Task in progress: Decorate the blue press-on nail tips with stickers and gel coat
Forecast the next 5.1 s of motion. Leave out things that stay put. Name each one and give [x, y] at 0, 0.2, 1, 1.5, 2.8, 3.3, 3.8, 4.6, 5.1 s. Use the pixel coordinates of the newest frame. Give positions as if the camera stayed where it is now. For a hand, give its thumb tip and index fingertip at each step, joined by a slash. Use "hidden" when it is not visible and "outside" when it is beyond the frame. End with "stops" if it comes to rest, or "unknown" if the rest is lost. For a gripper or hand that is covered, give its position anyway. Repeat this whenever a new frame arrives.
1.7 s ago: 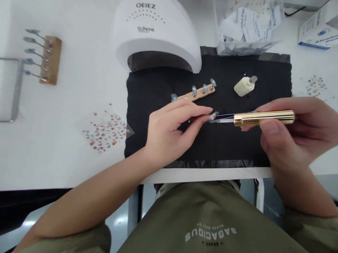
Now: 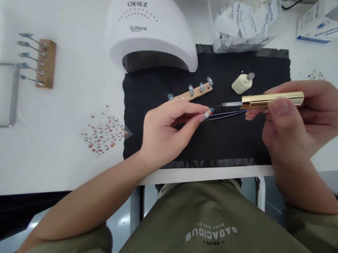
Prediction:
gold gel polish brush cap: [267, 100] [263, 103] [247, 110] [259, 98] [269, 94] [268, 105] [267, 103] [267, 99] [261, 104]
left hand: [204, 113]/[210, 114] [203, 114]/[212, 115] [204, 116]/[213, 115] [205, 114]/[213, 116] [207, 114]/[213, 115] [209, 116]/[212, 115] [205, 117]/[215, 120] [207, 114]/[214, 117] [210, 118]/[212, 118]

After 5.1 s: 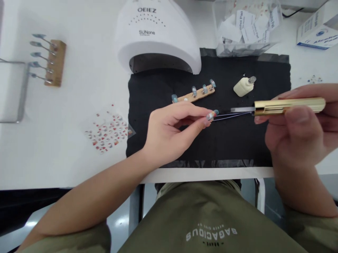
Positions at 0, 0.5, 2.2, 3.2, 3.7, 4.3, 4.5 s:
gold gel polish brush cap: [261, 106] [256, 110] hidden [269, 103] [262, 105] [298, 68] [304, 69]

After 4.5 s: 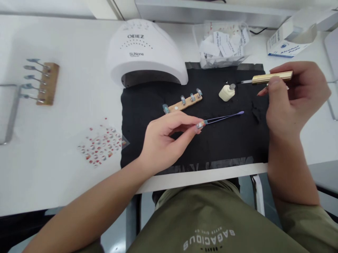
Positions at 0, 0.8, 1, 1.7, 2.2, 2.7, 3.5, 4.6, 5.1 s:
gold gel polish brush cap: [268, 77] [257, 82] [253, 81] [237, 78] [242, 73] [240, 74] [240, 76] [243, 77] [243, 77]
blue press-on nail tip on metal peg: [201, 124] [205, 127] [205, 127] [210, 133] [209, 131] [209, 131] [208, 131] [203, 119] [202, 124]
left hand: [199, 127]/[205, 126] [202, 129]/[207, 131] [203, 130]/[207, 132] [207, 135]/[212, 138] [206, 134]/[211, 135] [208, 134]/[212, 136] [206, 133]/[212, 135] [204, 126]/[206, 124] [204, 129]/[206, 129]
right hand: [269, 77]/[267, 72] [259, 85]/[255, 77] [256, 85]/[252, 70] [234, 83]/[237, 75] [240, 78]/[234, 64] [244, 78]/[234, 59] [237, 79]/[236, 59] [246, 85]/[265, 44] [206, 122]/[201, 126]

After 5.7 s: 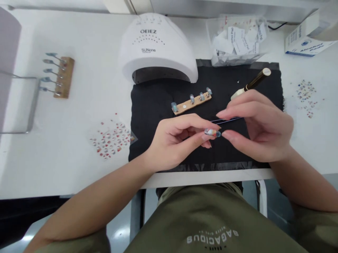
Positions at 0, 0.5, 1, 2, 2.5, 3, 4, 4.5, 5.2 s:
blue press-on nail tip on metal peg: [212, 132] [217, 144] [226, 121] [228, 110] [215, 121] [215, 119] [217, 115] [220, 112] [219, 109]
wooden nail stand with blue tips: [192, 103] [192, 103] [192, 103] [209, 99] [224, 104] [226, 105] [222, 104] [222, 102] [220, 101]
left hand: [221, 136]/[214, 134] [219, 146]/[209, 108] [191, 118]/[171, 76] [207, 124]/[171, 99] [223, 141]/[186, 117] [223, 143]/[192, 117] [217, 135]/[186, 121] [215, 139]/[185, 121] [213, 133]/[182, 116]
right hand: [220, 132]/[214, 121] [217, 145]/[211, 147] [219, 123]/[217, 121] [224, 112]/[222, 109] [214, 122]/[205, 128] [215, 121]/[204, 123] [217, 117]/[206, 119] [217, 115]/[207, 116] [216, 115]/[208, 109]

